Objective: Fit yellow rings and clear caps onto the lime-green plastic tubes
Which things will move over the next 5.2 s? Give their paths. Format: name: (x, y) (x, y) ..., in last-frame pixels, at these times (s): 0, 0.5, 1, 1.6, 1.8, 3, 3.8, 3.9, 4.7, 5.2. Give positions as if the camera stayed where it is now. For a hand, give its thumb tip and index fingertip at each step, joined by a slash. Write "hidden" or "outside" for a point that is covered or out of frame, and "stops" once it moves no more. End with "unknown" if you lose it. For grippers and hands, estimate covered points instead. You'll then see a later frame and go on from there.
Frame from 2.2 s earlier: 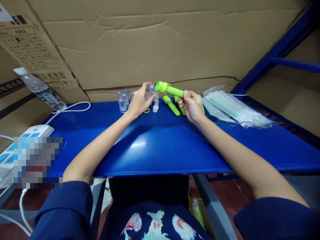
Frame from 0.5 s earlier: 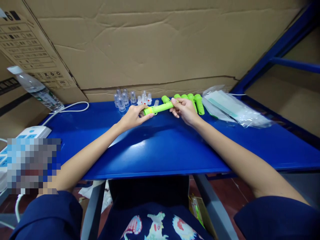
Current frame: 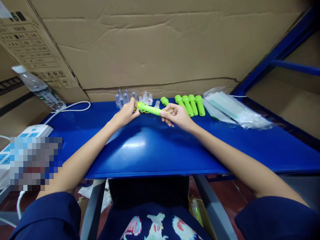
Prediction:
lime-green plastic tube: (151, 110) (149, 112) (148, 111) (176, 99) (177, 102) (177, 106) stops
yellow ring: (147, 111) (147, 111) (147, 111) (147, 111) (147, 111) (140, 111) (150, 117) (150, 117) (153, 117) (150, 114)
left hand: (137, 111)/(137, 108) (134, 106)/(132, 107) (133, 106)/(132, 108) (133, 112)/(131, 115) (132, 112)/(133, 113) (137, 110)/(137, 111) (151, 114)/(147, 112) (150, 114)/(147, 111) (155, 116)/(152, 112) (150, 112)/(146, 109)
right hand: (158, 115)/(164, 114) (152, 119)/(161, 117) (161, 116)/(165, 113) (180, 102)/(182, 99) (179, 105)/(182, 101) (174, 106)/(174, 108) (154, 115)/(153, 119) (153, 115)/(153, 118) (153, 118)/(157, 119) (149, 117)/(153, 116)

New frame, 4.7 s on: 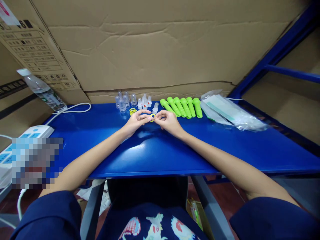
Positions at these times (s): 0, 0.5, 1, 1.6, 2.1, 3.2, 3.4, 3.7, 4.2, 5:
lime-green plastic tube: (167, 107) (167, 107) (167, 107) (167, 107) (167, 107) (167, 107) (167, 107) (167, 107) (166, 108) (167, 119)
yellow ring: (152, 118) (149, 116) (149, 116) (143, 113) (150, 116) (149, 114) (151, 114) (149, 115) (137, 109) (134, 109)
left hand: (153, 118)/(151, 113) (149, 113)/(145, 110) (147, 115)/(146, 110) (141, 111)/(139, 108) (149, 116)/(147, 112) (149, 116)/(147, 110) (151, 118)/(148, 115) (151, 120)/(149, 120) (140, 107)/(137, 110) (137, 105)/(136, 110)
right hand: (151, 119)/(155, 120) (148, 118)/(152, 118) (149, 119)/(152, 119) (155, 119)/(153, 118) (149, 120)/(150, 120) (150, 117)/(152, 118) (152, 116)/(153, 117) (151, 116)/(151, 120) (167, 112)/(169, 109) (168, 124)/(171, 124)

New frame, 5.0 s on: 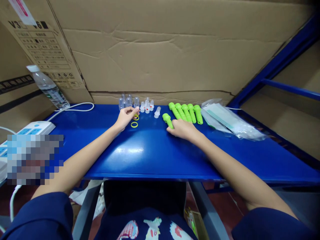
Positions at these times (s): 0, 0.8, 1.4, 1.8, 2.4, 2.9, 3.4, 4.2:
lime-green plastic tube: (169, 123) (168, 119) (156, 116) (153, 120) stops
left hand: (140, 107)/(139, 113) (141, 109)/(137, 111) (140, 106)/(136, 110) (140, 105)/(138, 109) (141, 111)/(137, 106) (142, 109)/(139, 106) (148, 115)/(147, 106) (147, 114)/(148, 106)
right hand: (169, 128)/(172, 128) (167, 123)/(170, 124) (157, 122)/(156, 113) (154, 126)/(152, 117) stops

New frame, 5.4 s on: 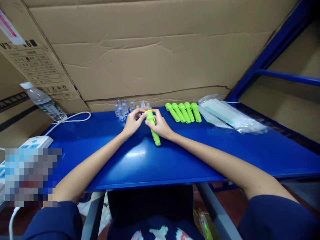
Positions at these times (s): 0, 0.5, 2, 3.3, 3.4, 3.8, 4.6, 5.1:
right hand: (145, 122)/(147, 112) (144, 124)/(146, 112) (143, 124)/(151, 120) (143, 124)/(148, 111) (143, 124)/(145, 113) (143, 124)/(148, 116) (143, 124)/(150, 120) (144, 122)/(151, 118)

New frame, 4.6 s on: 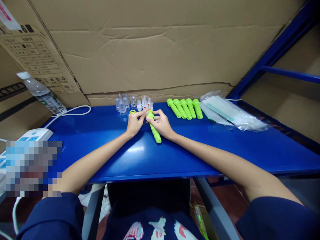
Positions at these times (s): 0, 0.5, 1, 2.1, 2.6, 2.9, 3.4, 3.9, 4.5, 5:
left hand: (147, 113)/(151, 110) (147, 112)/(150, 108) (151, 113)/(151, 108) (149, 113)/(147, 110) (149, 114)/(146, 110) (148, 114)/(146, 111) (151, 116)/(150, 117) (152, 115)/(148, 108) stops
right hand: (144, 119)/(152, 115) (145, 117)/(152, 113) (147, 115)/(153, 109) (146, 116)/(154, 111) (146, 116)/(153, 111) (146, 116)/(154, 112) (147, 116)/(156, 111) (148, 114)/(155, 108) (148, 114)/(154, 109) (148, 114)/(152, 109)

